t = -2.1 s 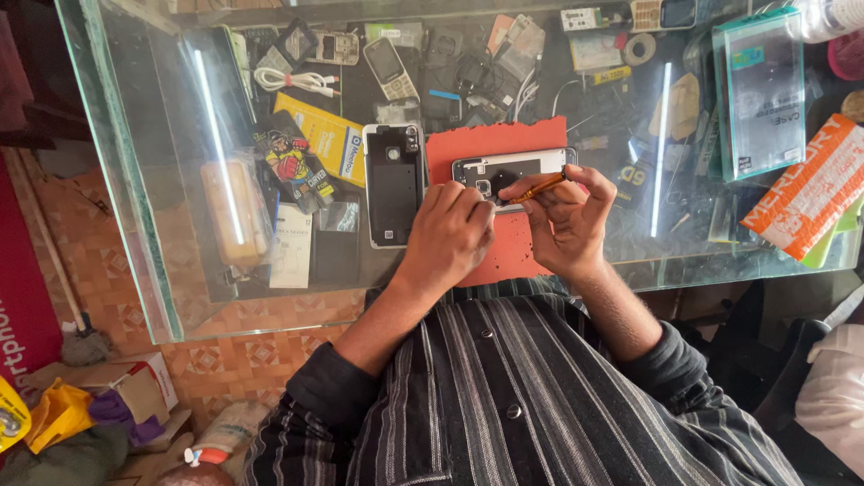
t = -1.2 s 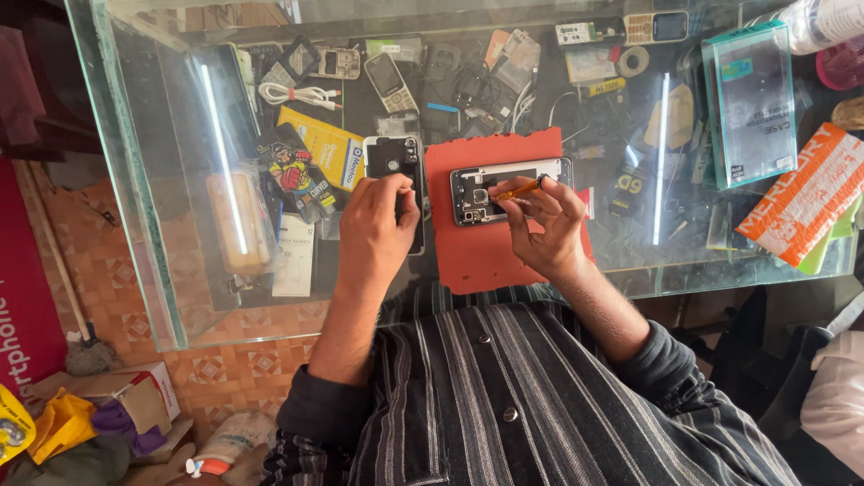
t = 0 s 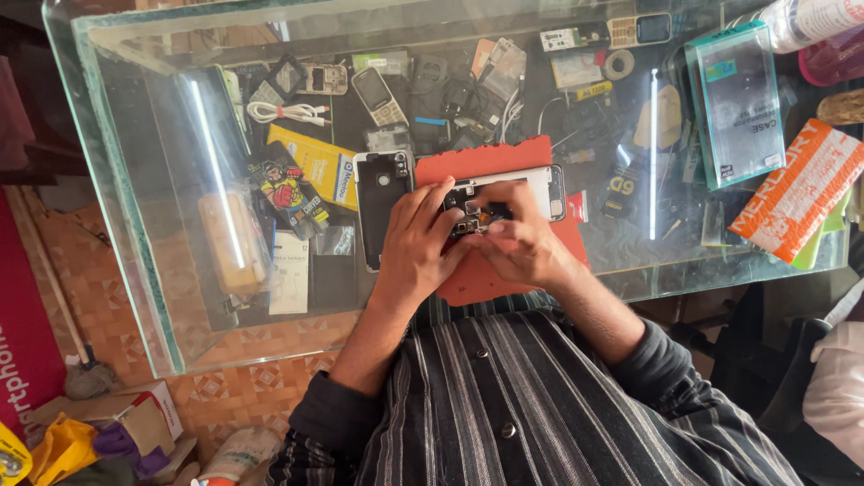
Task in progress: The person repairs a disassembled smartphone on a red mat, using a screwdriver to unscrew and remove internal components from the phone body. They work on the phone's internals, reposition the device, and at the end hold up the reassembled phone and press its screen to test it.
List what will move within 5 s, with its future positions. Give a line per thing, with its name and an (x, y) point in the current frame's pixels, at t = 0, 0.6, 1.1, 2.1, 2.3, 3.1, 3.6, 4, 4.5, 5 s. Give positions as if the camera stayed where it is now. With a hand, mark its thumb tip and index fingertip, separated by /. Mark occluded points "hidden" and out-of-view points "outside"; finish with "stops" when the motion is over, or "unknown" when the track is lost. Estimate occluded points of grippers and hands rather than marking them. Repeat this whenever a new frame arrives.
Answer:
orange precision screwdriver: (486, 220) (491, 218) (494, 204) (537, 183) (540, 181) (502, 171) (498, 176) (473, 198) (484, 185) (488, 175)
left hand: (471, 241)/(454, 214) (478, 236)/(456, 211) (475, 237)/(454, 211) (475, 211)/(474, 208) (470, 212)/(468, 203) (382, 215)/(377, 199) (390, 208)/(390, 197) (395, 207)/(398, 192) (480, 242)/(455, 188) (483, 238)/(462, 191)
right hand: (475, 237)/(496, 225) (496, 229)/(503, 228) (481, 205)/(501, 177) (526, 194)/(565, 157) (526, 195)/(568, 155) (491, 179)/(521, 156) (494, 182)/(516, 168) (483, 200)/(482, 199) (477, 181)/(488, 180) (485, 177)/(493, 168)

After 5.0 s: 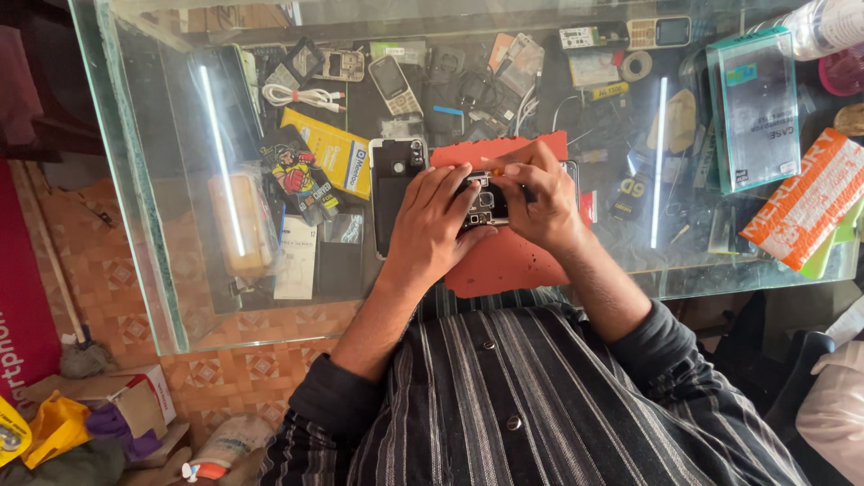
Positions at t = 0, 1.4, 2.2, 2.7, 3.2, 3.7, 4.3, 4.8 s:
orange precision screwdriver: (499, 170) (523, 151) (569, 151) (496, 173) (488, 188) stops
left hand: (491, 233)/(473, 185) (478, 183)/(475, 173) (487, 159)/(482, 164) (400, 201)/(395, 188) (411, 203)/(410, 189) (475, 233)/(453, 164) (484, 230)/(463, 162) (489, 231)/(459, 164)
right hand: (496, 172)/(506, 162) (521, 161)/(544, 136) (550, 163)/(601, 127) (486, 188)/(516, 157) (486, 194)/(498, 185) (485, 192)/(500, 176) (475, 190)/(503, 182) (479, 183)/(498, 169)

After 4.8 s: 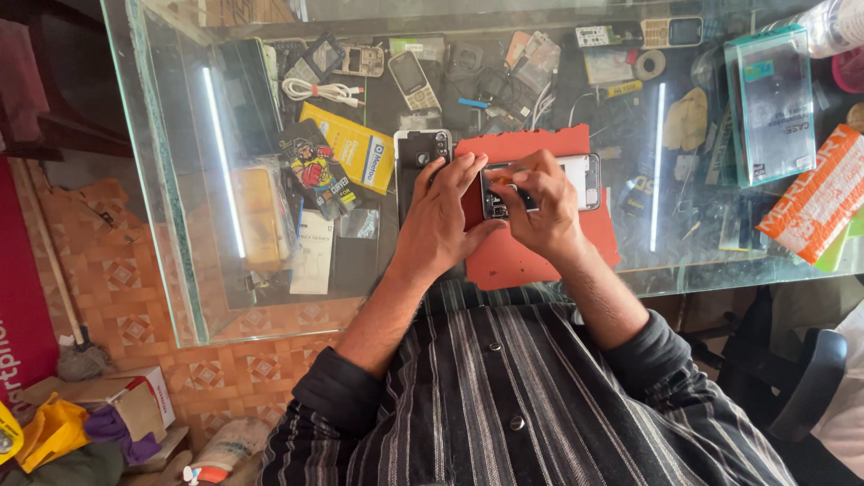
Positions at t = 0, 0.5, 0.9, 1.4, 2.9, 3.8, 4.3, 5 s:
orange precision screwdriver: (504, 180) (502, 187) (511, 175) (507, 176) (610, 170) (506, 200) (505, 195) (418, 208)
opened smartphone body: (540, 186) (540, 186) (540, 186) (540, 186) (551, 183) (443, 211) (435, 212) (408, 214)
red work mat: (520, 228) (520, 228) (520, 228) (520, 228) (520, 228) (402, 246) (385, 248) (385, 248)
black phone back cover: (414, 175) (414, 175) (414, 175) (414, 175) (414, 175) (264, 203) (252, 213) (252, 213)
left hand: (503, 227)/(475, 159) (498, 223)/(464, 157) (501, 227)/(472, 164) (503, 226)/(478, 157) (481, 208)/(474, 178) (369, 224)/(362, 209) (381, 206)/(376, 202) (321, 221)/(306, 211)
right hand: (494, 179)/(517, 164) (493, 197)/(509, 184) (499, 178)/(531, 157) (509, 193)/(523, 175) (599, 174)/(616, 172) (492, 212)/(515, 201) (495, 206)/(512, 187) (416, 214)/(431, 197)

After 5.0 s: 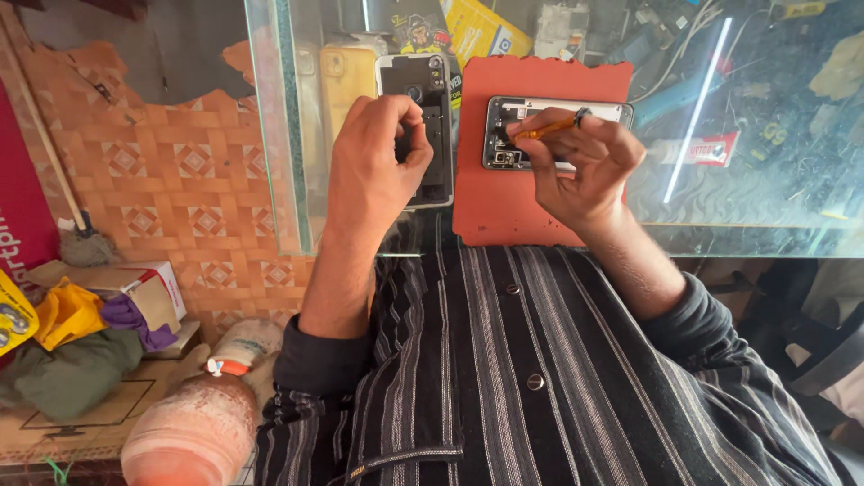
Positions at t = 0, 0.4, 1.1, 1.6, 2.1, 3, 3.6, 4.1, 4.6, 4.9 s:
orange precision screwdriver: (551, 128) (539, 138) (515, 147) (502, 164) (509, 143) (525, 129) (567, 120) (610, 110) (672, 106) (707, 86)
opened smartphone body: (556, 135) (556, 135) (556, 135) (556, 135) (556, 135) (556, 135) (537, 136) (565, 135) stops
left hand: (418, 130)/(412, 115) (424, 134)/(422, 118) (449, 148)/(442, 123) (489, 179)/(477, 137) (487, 181)/(472, 140) (489, 178)/(475, 137) (471, 150)/(465, 139) (407, 136)/(401, 131) (456, 248)/(428, 202) (444, 414)/(424, 398)
right hand: (534, 136)/(586, 118) (521, 145)/(567, 133) (490, 145)/(520, 141) (516, 170)/(510, 175) (496, 145)/(527, 125) (498, 138)/(544, 99) (547, 137)/(612, 90) (581, 139)/(661, 89) (636, 132)/(731, 81) (675, 132)/(773, 73)

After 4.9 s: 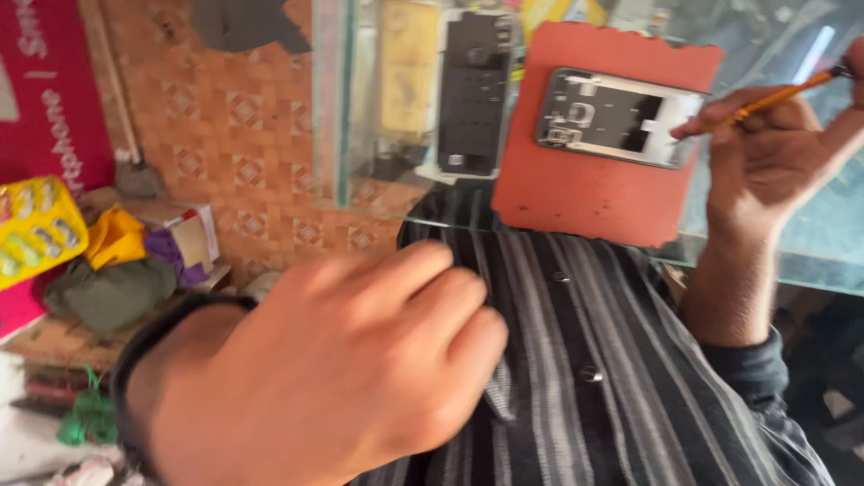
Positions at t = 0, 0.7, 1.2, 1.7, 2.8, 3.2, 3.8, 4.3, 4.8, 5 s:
orange precision screwdriver: (780, 96) outside outside hidden (690, 129) (704, 145) (850, 160) (775, 116) (677, 148) (613, 135)
orange and white Mercury packet: hidden hidden outside outside (644, 254) (650, 257) (786, 96) (725, 67) (746, 55) (746, 55)
left hand: (447, 372)/(431, 352) (428, 413)/(438, 394) (389, 275)/(403, 274) (462, 167)/(478, 173) (651, 327)/(705, 221) (628, 294)/(664, 263) (629, 135)/(660, 30) (657, 72)/(660, 59) (548, 153)/(559, 65) (536, 152)/(553, 64)
right hand: (734, 142)/(858, 90) (859, 162)/outside outside outside (654, 147)/(641, 106) (661, 175)/(651, 121) (808, 128)/(832, 126) (733, 98)/(771, 83) (644, 151)/(683, 132) (583, 141)/(655, 130)

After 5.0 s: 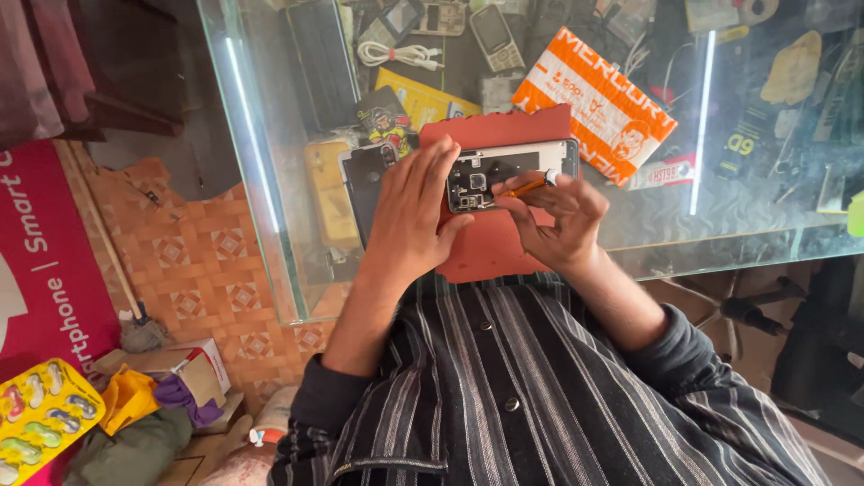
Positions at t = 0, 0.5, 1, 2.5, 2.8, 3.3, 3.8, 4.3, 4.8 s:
orange precision screwdriver: (528, 186) (506, 181) (474, 203) (473, 196) (475, 191) (474, 199) (478, 186) (535, 155) (546, 140)
left hand: (472, 218)/(455, 148) (482, 219)/(452, 146) (471, 209)/(451, 144) (468, 215)/(432, 163) (468, 215)/(431, 164) (470, 215)/(429, 165) (469, 215)/(437, 163) (467, 192)/(461, 189) (463, 187)/(455, 180)
right hand: (509, 197)/(557, 175) (492, 190)/(528, 180) (469, 212)/(476, 207) (472, 196)/(476, 191) (463, 190)/(475, 177) (477, 208)/(480, 199) (469, 191)/(484, 170) (515, 173)/(561, 119) (523, 161)/(588, 108)

